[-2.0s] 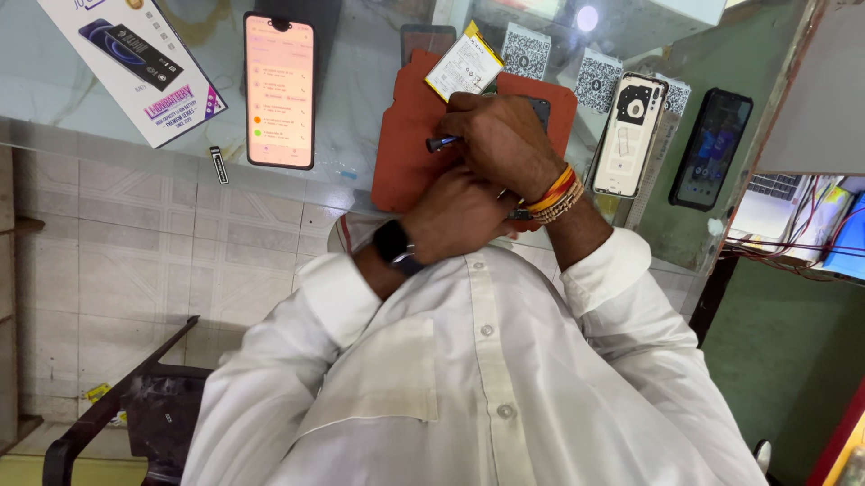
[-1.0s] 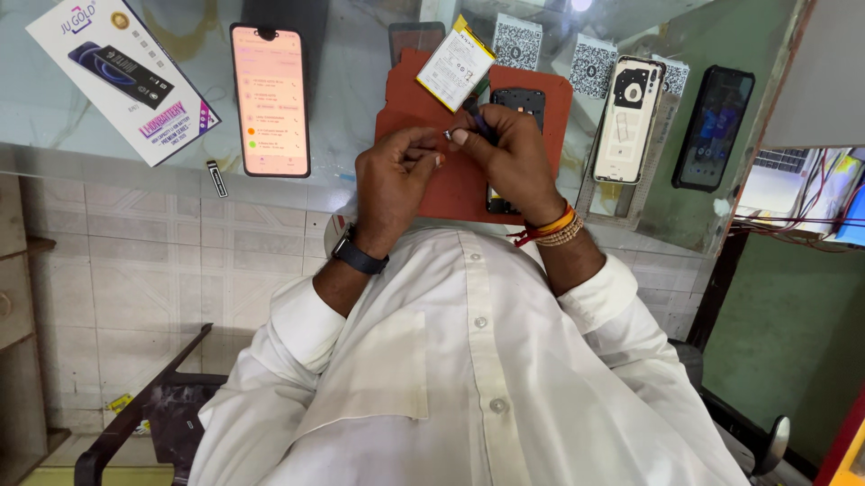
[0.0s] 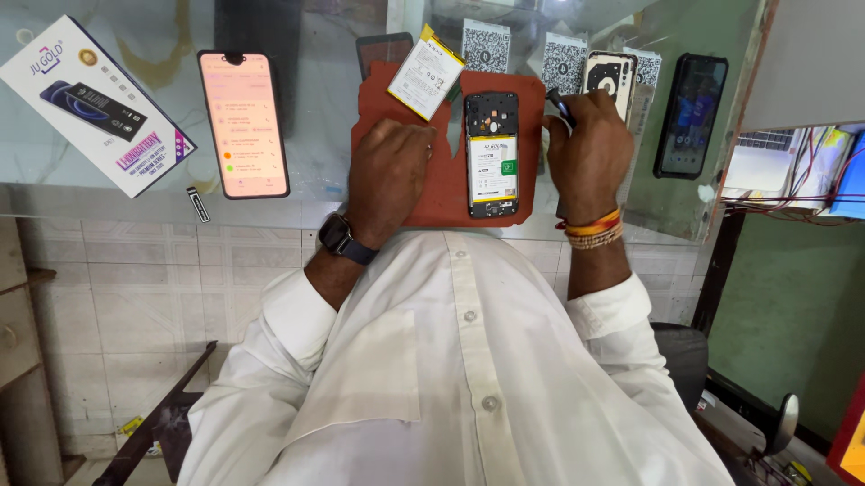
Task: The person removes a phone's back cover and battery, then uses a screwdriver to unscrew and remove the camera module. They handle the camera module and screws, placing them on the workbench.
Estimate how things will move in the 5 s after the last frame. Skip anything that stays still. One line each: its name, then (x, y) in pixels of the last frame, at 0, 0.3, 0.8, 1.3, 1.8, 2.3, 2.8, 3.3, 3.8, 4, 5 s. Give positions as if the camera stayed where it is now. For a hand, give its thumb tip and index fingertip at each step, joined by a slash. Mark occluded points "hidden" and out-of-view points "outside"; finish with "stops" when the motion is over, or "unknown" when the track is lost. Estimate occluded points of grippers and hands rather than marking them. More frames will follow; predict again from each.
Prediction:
dark blue precision screwdriver: (561, 108) (471, 145) (462, 142) (428, 148) (438, 155) (443, 153) (421, 175) (436, 164) (437, 165) (452, 154) (500, 145)
small silver and black camera module: (425, 146) (424, 149) (429, 163) (418, 156) (418, 157) (418, 157) (409, 171) (412, 166) (404, 161) (415, 161) (457, 141)
left hand: (428, 148)/(433, 133) (425, 158)/(427, 138) (431, 170)/(429, 145) (414, 161)/(413, 137) (407, 154)/(408, 137) (410, 161)/(415, 142) (399, 166)/(409, 151) (401, 168)/(409, 153) (398, 164)/(407, 142) (402, 162)/(411, 139) (410, 156)/(412, 152)
right hand: (552, 115)/(560, 106) (459, 157)/(459, 138) (437, 158)/(439, 155) (418, 157)/(430, 151) (432, 164)/(438, 149) (421, 168)/(427, 158) (422, 185)/(426, 173) (429, 174)/(433, 162) (422, 169)/(429, 160) (424, 162)/(429, 159) (467, 148)/(468, 148)

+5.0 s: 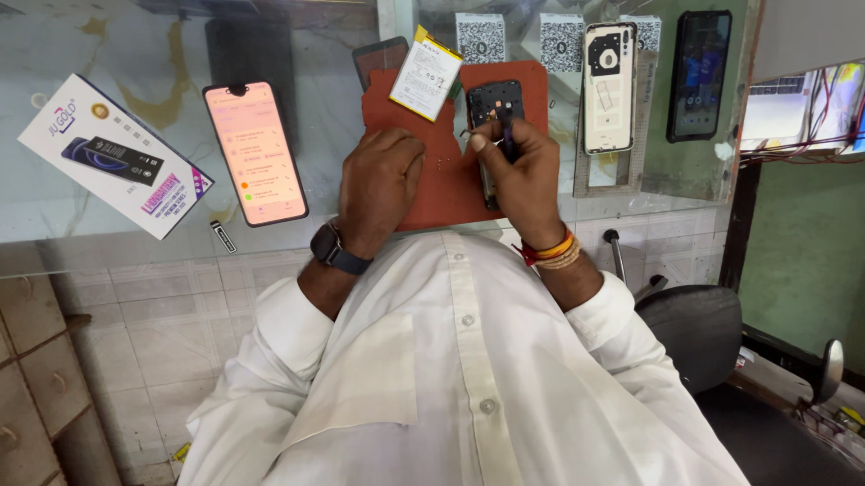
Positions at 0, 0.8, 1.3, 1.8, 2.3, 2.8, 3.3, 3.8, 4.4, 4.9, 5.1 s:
dark blue precision screwdriver: (507, 131) (485, 145) (568, 75) (612, 60) (557, 39) (557, 47) (452, 197) (528, 146) (547, 161) (526, 138) (502, 141)
loose white and yellow phone battery: (424, 76) (424, 76) (424, 76) (424, 76) (424, 76) (424, 76) (424, 76) (438, 55) (414, 14) stops
small silver and black camera module: (465, 134) (443, 156) (498, 98) (558, 35) stops
left hand: (419, 156)/(420, 151) (442, 165)/(441, 162) (415, 152)/(409, 150) (403, 162)/(401, 153) (401, 160)/(396, 150) (436, 199)/(439, 163) (408, 209)/(400, 177) (437, 94)/(423, 20) (446, 183)/(445, 142) (425, 212)/(404, 156) (434, 219)/(418, 170)
right hand: (474, 139)/(475, 139) (453, 157)/(451, 155) (554, 77)/(563, 77) (598, 51)/(601, 44) (558, 43)/(561, 37) (560, 37)/(573, 30) (456, 190)/(448, 174) (518, 146)/(519, 127) (527, 169)/(537, 146) (507, 156)/(515, 126) (491, 156)/(516, 110)

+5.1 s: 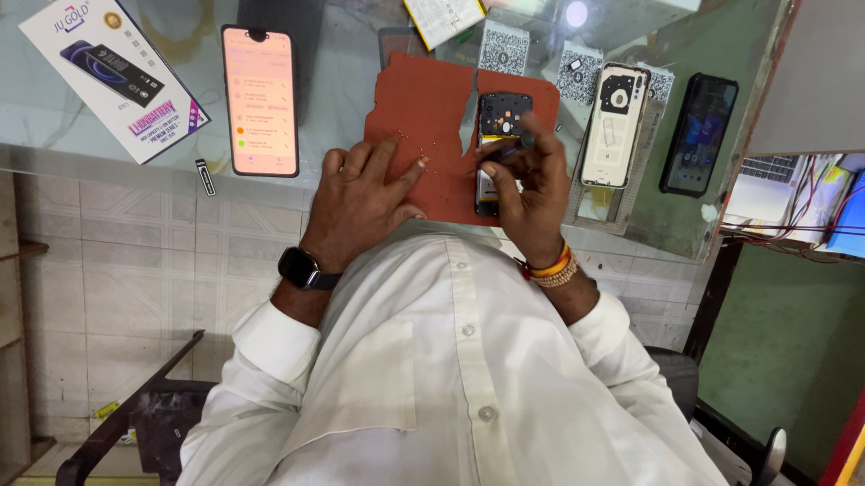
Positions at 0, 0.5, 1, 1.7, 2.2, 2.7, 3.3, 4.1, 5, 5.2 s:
dark blue precision screwdriver: (503, 151) (471, 147) (487, 143) (593, 158) (578, 142) (576, 140) (568, 140) (561, 129) stops
left hand: (421, 215)/(416, 163) (424, 214)/(416, 164) (422, 215)/(404, 164) (497, 207)/(505, 146) (500, 192)/(499, 153) (503, 189)/(498, 155) (501, 196)/(513, 136) (508, 198)/(513, 126) (518, 199)/(518, 125) (519, 197)/(520, 122)
right hand: (489, 164)/(522, 124) (460, 159)/(486, 115) (475, 157)/(512, 112) (572, 161)/(640, 138) (560, 144)/(622, 121) (558, 144)/(617, 120) (554, 139)/(603, 114) (556, 130)/(583, 94) (555, 131)/(577, 92) (548, 132)/(577, 92)

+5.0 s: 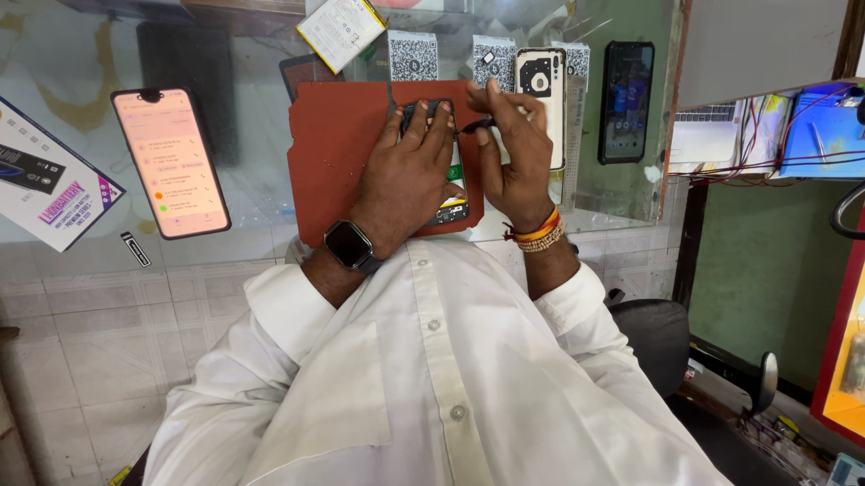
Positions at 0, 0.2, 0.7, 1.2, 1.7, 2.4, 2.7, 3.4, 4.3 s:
dark blue precision screwdriver: (480, 124) (479, 129) (480, 127) (478, 120) (401, 139) (473, 102) (490, 91) (481, 93) (456, 100)
left hand: (463, 197)/(446, 124) (464, 195)/(448, 121) (456, 199)/(445, 120) (358, 199)/(330, 157) (359, 227)/(326, 177) (386, 254)/(355, 196) outside/(545, 432) outside/(654, 464) outside/(621, 456)
right hand: (478, 127)/(487, 87) (471, 129)/(487, 87) (470, 129)/(484, 90) (469, 123)/(494, 75) (392, 152)/(409, 94) (449, 118)/(504, 65) (468, 101)/(530, 56) (461, 104)/(512, 57) (452, 107)/(469, 66)

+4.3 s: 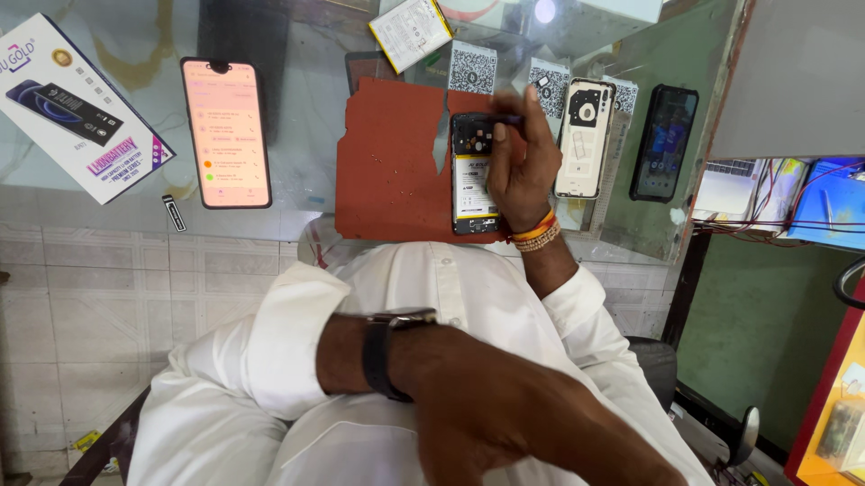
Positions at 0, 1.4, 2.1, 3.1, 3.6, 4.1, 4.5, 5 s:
dark blue precision screwdriver: (510, 119) (509, 107) (503, 100) (440, 156) (551, 150) (526, 149) stops
left hand: outside/(669, 484) (379, 218)/(349, 189) (384, 221)/(360, 187) (393, 225)/(372, 179) (390, 227)/(368, 180) (397, 232)/(367, 176) stops
right hand: (502, 124)/(531, 88) (497, 106)/(523, 60) (489, 105)/(518, 53) (427, 164)/(456, 115) (526, 151)/(599, 117) (503, 152)/(569, 119) (503, 151)/(566, 118) (500, 151)/(561, 119)

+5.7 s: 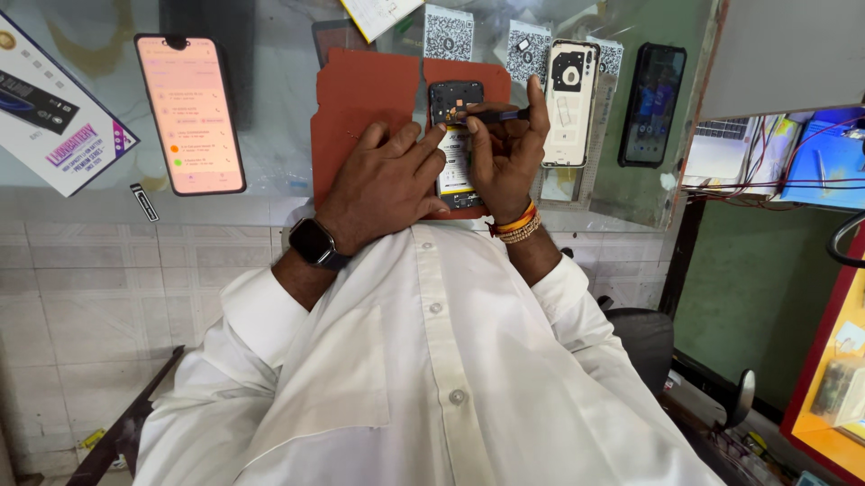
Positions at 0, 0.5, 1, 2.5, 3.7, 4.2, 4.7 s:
dark blue precision screwdriver: (496, 115) (500, 118) (472, 124) (465, 108) (409, 128) (457, 110) (508, 83)
left hand: (449, 213)/(435, 157) (446, 218)/(432, 160) (417, 198)/(395, 148) (375, 190)/(353, 141) (354, 171)/(343, 167) (353, 165)/(349, 165) (362, 168)/(356, 151)
right hand: (477, 122)/(538, 80) (477, 124)/(535, 84) (471, 129)/(490, 91) (454, 114)/(467, 64) (398, 139)/(415, 81) (447, 116)/(488, 61) (488, 87)/(543, 40)

